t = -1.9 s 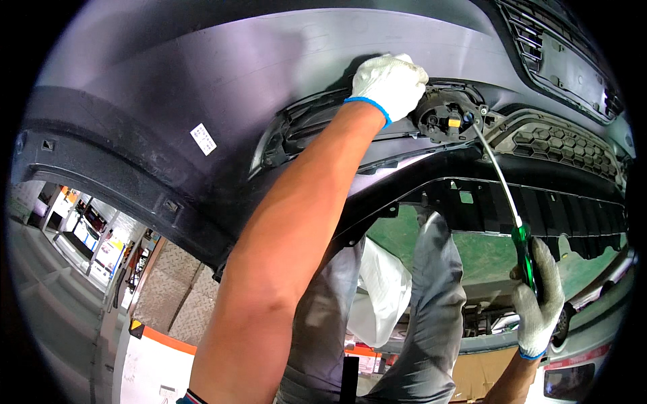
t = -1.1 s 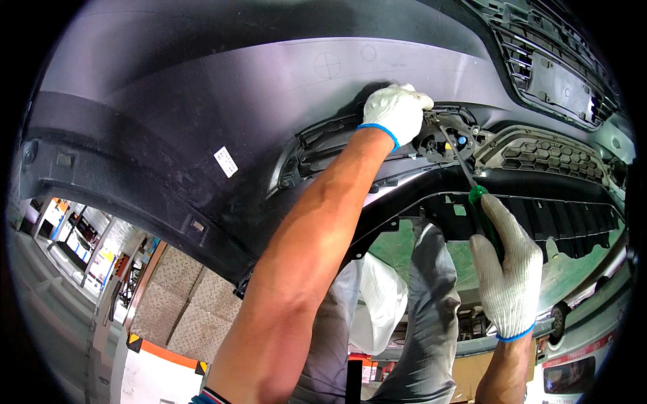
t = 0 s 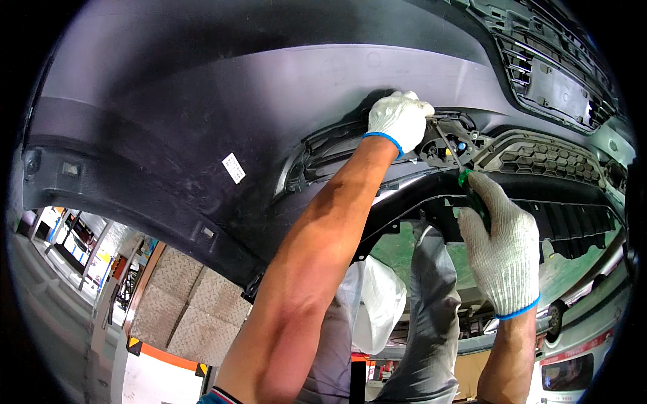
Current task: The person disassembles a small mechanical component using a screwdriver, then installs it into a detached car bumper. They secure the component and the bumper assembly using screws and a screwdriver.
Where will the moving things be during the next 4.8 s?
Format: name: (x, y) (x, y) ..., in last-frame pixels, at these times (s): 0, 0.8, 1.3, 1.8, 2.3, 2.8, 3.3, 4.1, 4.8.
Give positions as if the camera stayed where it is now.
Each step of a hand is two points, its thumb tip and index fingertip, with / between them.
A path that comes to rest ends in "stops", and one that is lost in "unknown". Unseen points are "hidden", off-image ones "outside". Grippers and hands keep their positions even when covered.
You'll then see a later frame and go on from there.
green-handled screwdriver: (465, 177) (455, 171) (453, 178) (448, 176) (453, 176) (456, 169) stops
left hand: (421, 118)/(425, 113) (365, 150)/(374, 113) (370, 148)/(381, 117) (375, 140)/(381, 117) stops
right hand: (473, 213)/(477, 182) (458, 223)/(462, 192) (456, 207)/(472, 174) (455, 188)/(455, 179) (453, 197)/(463, 180) (456, 182)/(457, 180) (475, 167)/(461, 171) (454, 209)/(465, 171) (453, 177)/(452, 173)

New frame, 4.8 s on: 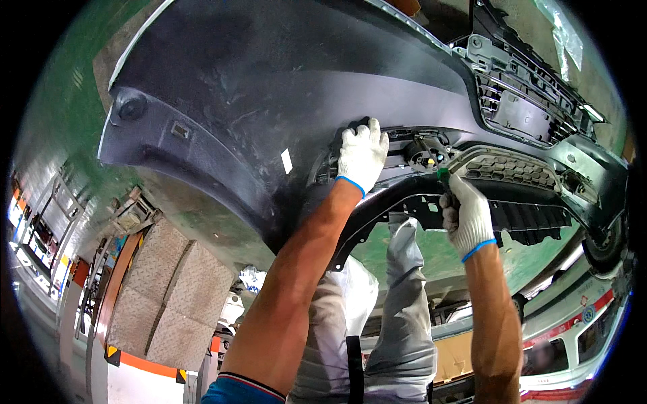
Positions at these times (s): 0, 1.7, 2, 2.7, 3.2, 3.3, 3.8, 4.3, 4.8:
right hand: (443, 182)/(440, 179) (450, 199)/(457, 178) (449, 182)/(444, 178) (443, 200)/(453, 180) (448, 197)/(458, 171) (445, 203)/(452, 175) (442, 202)/(453, 175) (443, 198)/(456, 171) (439, 197)/(450, 180)

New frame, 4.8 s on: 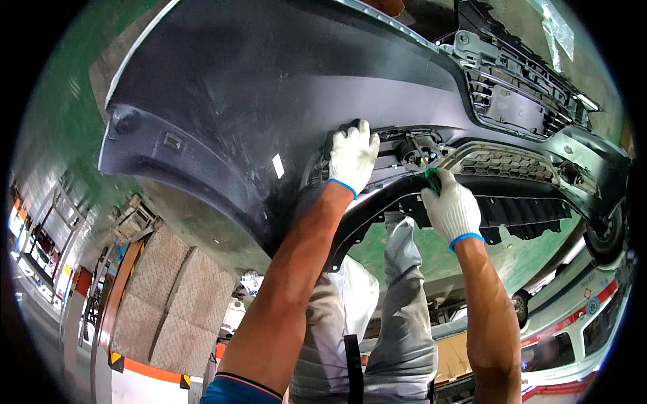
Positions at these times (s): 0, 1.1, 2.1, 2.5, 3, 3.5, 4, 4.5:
green-handled screwdriver: (430, 174) (448, 260) (399, 300) (406, 310) (405, 311) (405, 311) (297, 327) (54, 195)
left hand: (365, 154)/(371, 134) (268, 320)/(259, 309) (215, 309)/(211, 298) (237, 328)/(231, 313) (240, 348)/(233, 330) (222, 343)/(222, 335) (166, 300)/(165, 294) (28, 209)/(30, 188)
right hand: (431, 193)/(442, 175) (449, 290)/(451, 274) (396, 318)/(402, 302) (399, 323)/(402, 312) (397, 314)/(395, 311) (405, 315)/(404, 315) (300, 356)/(303, 339) (65, 216)/(82, 245)

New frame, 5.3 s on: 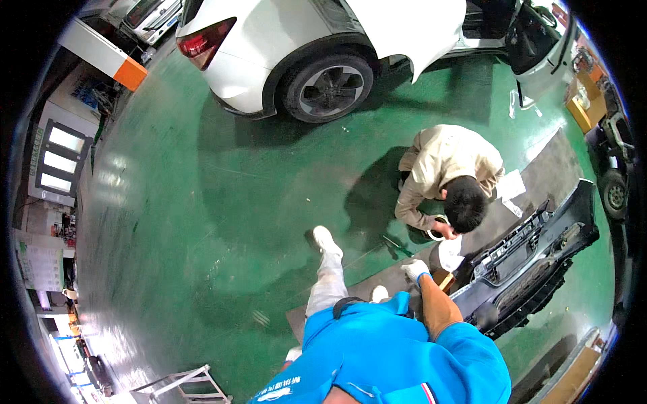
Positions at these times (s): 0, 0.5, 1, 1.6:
white rear car door: (409, 25) (409, 25) outside outside
left hand: (303, 333)/(304, 333) (254, 161)/(252, 160) (324, 19)/(320, 8) (351, 23)/(361, 8)
right hand: (400, 271)/(402, 268) (378, 190)/(382, 191) (367, 61)/(388, 44) (485, 126)/(486, 121)

